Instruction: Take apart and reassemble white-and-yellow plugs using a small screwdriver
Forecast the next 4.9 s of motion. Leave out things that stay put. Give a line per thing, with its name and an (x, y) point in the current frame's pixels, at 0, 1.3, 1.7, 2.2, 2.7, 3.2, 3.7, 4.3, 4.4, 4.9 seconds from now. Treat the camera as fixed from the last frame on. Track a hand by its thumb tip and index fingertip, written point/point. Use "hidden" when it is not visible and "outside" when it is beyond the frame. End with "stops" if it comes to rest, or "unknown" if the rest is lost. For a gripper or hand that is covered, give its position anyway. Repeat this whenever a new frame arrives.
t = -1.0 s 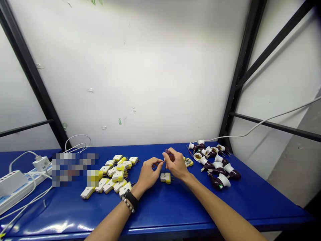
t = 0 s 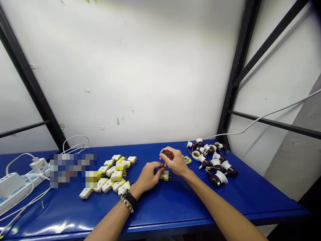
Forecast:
small screwdriver: (165, 159) (165, 159) (164, 157) (164, 158) (187, 145) (182, 156) (176, 168) (168, 166) stops
white-and-yellow plug: (165, 175) (166, 174) (166, 173) (165, 174) (149, 157) (132, 159) stops
white-and-yellow plug: (188, 160) (188, 160) (188, 160) (188, 160) (188, 160) (185, 165) (173, 175) (161, 174) stops
white plug cover: (166, 158) (166, 158) (166, 158) (166, 158) (166, 158) (166, 158) (166, 158) (159, 171) (160, 172) (161, 174)
left hand: (163, 168)/(167, 170) (165, 167)/(167, 167) (164, 166)/(167, 169) (164, 167)/(167, 170) (148, 157)/(149, 155) (129, 155)/(130, 153) (165, 159)/(167, 156) (160, 174)/(164, 171) (161, 175)/(164, 172) (162, 178)/(164, 174)
right hand: (160, 154)/(160, 155) (160, 155)/(162, 158) (161, 155)/(160, 154) (160, 155)/(161, 155) (183, 143)/(183, 144) (186, 170)/(185, 158) (176, 182)/(177, 174) (163, 182)/(162, 172) (163, 181)/(161, 172) (165, 183)/(163, 173)

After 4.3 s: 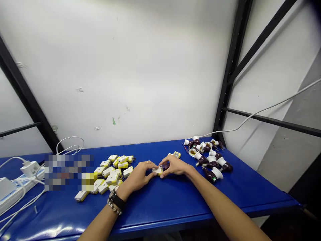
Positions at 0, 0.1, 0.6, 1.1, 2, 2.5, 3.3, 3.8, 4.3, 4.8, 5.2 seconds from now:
small screwdriver: (165, 165) (165, 164) (166, 165) (171, 149) (166, 152) (166, 150) (165, 150) (159, 157) stops
left hand: (157, 173)/(161, 169) (158, 173)/(162, 170) (159, 177)/(162, 172) (148, 165)/(150, 166) (152, 166)/(152, 168) (153, 154)/(155, 155) (153, 154)/(156, 153) (157, 160)/(160, 162) (160, 166)/(163, 171) stops
right hand: (160, 180)/(159, 170) (160, 180)/(159, 170) (162, 181)/(160, 172) (168, 142)/(166, 147) (169, 140)/(169, 145) (170, 142)/(170, 145) (165, 142)/(166, 146) (157, 152)/(157, 155) (157, 152)/(156, 150) (158, 153)/(154, 151) (155, 156)/(159, 156)

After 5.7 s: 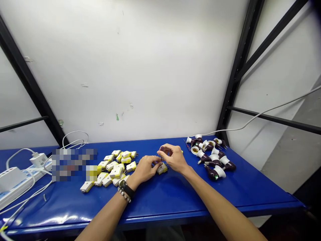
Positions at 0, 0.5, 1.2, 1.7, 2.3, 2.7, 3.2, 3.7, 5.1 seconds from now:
small screwdriver: (162, 154) (162, 154) (162, 153) (162, 153) (166, 149) (181, 142) (176, 150) (170, 158) (171, 160)
white-and-yellow plug: (162, 169) (162, 169) (162, 169) (162, 170) (163, 169) (140, 148) (137, 154) (139, 155) (139, 155)
white-and-yellow plug: (177, 154) (177, 154) (177, 154) (177, 154) (177, 154) (177, 154) (173, 161) (168, 169) (165, 166)
white plug cover: (172, 153) (172, 153) (172, 153) (172, 153) (172, 153) (172, 153) (172, 154) (164, 160) (162, 166)
left hand: (161, 163)/(164, 165) (159, 163)/(163, 167) (159, 164)/(163, 167) (160, 163)/(163, 167) (163, 167)/(164, 164) (144, 150)/(144, 147) (137, 154)/(137, 152) (162, 171)/(165, 164) (162, 167)/(163, 164)
right hand: (158, 151)/(159, 154) (158, 151)/(159, 151) (159, 150)/(159, 154) (158, 150)/(159, 152) (168, 141)/(166, 143) (179, 142)/(179, 141) (172, 155)/(172, 153) (162, 166)/(164, 160) (167, 173)/(166, 166)

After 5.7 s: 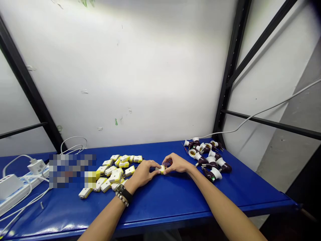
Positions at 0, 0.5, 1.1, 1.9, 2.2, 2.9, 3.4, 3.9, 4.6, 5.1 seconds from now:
small screwdriver: (168, 163) (168, 160) (174, 153) (167, 150) (167, 150) (166, 151) (165, 152) (162, 153) stops
left hand: (161, 171)/(162, 169) (156, 164)/(159, 160) (149, 163)/(150, 165) (160, 162)/(161, 161) (159, 162)/(160, 160) (158, 161)/(160, 160) (161, 167)/(163, 164) (161, 164)/(162, 166) stops
right hand: (164, 175)/(163, 168) (164, 173)/(162, 164) (169, 143)/(170, 145) (170, 141)/(172, 144) (169, 141)/(172, 144) (170, 141)/(172, 145) (163, 146)/(165, 147) (159, 150)/(162, 151) (157, 153)/(159, 149) (157, 152)/(156, 149)

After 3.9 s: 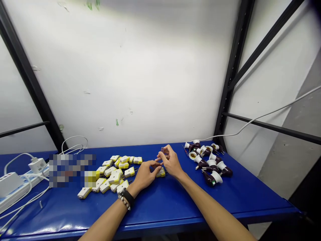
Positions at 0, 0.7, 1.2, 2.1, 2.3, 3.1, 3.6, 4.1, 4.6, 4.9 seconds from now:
small screwdriver: (162, 155) (160, 155) (160, 156) (160, 158) (161, 158) (169, 154) (172, 157) (172, 158) (171, 160) (171, 151)
white-and-yellow plug: (138, 160) (138, 160) (138, 160) (138, 160) (138, 160) (138, 160) (138, 160) (138, 160) (141, 161) (147, 161)
white-and-yellow plug: (161, 173) (160, 173) (160, 173) (161, 173) (161, 173) (160, 172) (122, 160) stops
left hand: (161, 166)/(162, 168) (159, 167)/(161, 170) (159, 167)/(161, 168) (159, 167)/(162, 168) (158, 168)/(163, 167) (161, 175)/(162, 166) (124, 158)/(123, 155) (166, 180)/(164, 166) (143, 164)/(143, 155) (147, 163)/(148, 159)
right hand: (159, 151)/(162, 152) (157, 154)/(159, 150) (157, 154)/(156, 151) (157, 153)/(156, 153) (157, 154)/(158, 154) (167, 144)/(166, 146) (171, 161)/(171, 159) (161, 170)/(158, 162) (171, 162)/(172, 162) (170, 152)/(169, 152)

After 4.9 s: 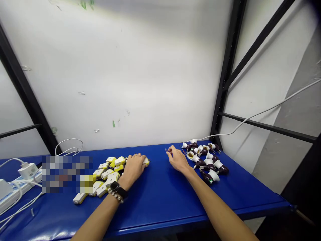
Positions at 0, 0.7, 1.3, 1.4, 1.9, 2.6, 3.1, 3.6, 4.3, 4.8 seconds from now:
small screwdriver: (169, 151) (162, 158) (161, 157) (161, 157) (159, 157) (161, 158) (160, 158) (161, 157) (162, 156) (164, 154)
white-and-yellow plug: (145, 162) (160, 172) stops
left hand: (145, 164)/(146, 160) (161, 175)/(162, 168) (160, 165)/(162, 168) (161, 165)/(162, 168) (161, 166)/(162, 169) (162, 165)/(163, 167) (162, 166)/(164, 168) (164, 167)/(162, 167) (163, 166)/(160, 165) (161, 177)/(161, 167)
right hand: (168, 152)/(167, 153) (159, 152)/(160, 156) (158, 152)/(157, 153) (159, 151)/(158, 153) (158, 150)/(155, 154) (159, 149)/(157, 154) (158, 150)/(155, 156) (157, 152)/(155, 153) (157, 153)/(156, 152) (165, 144)/(163, 146)

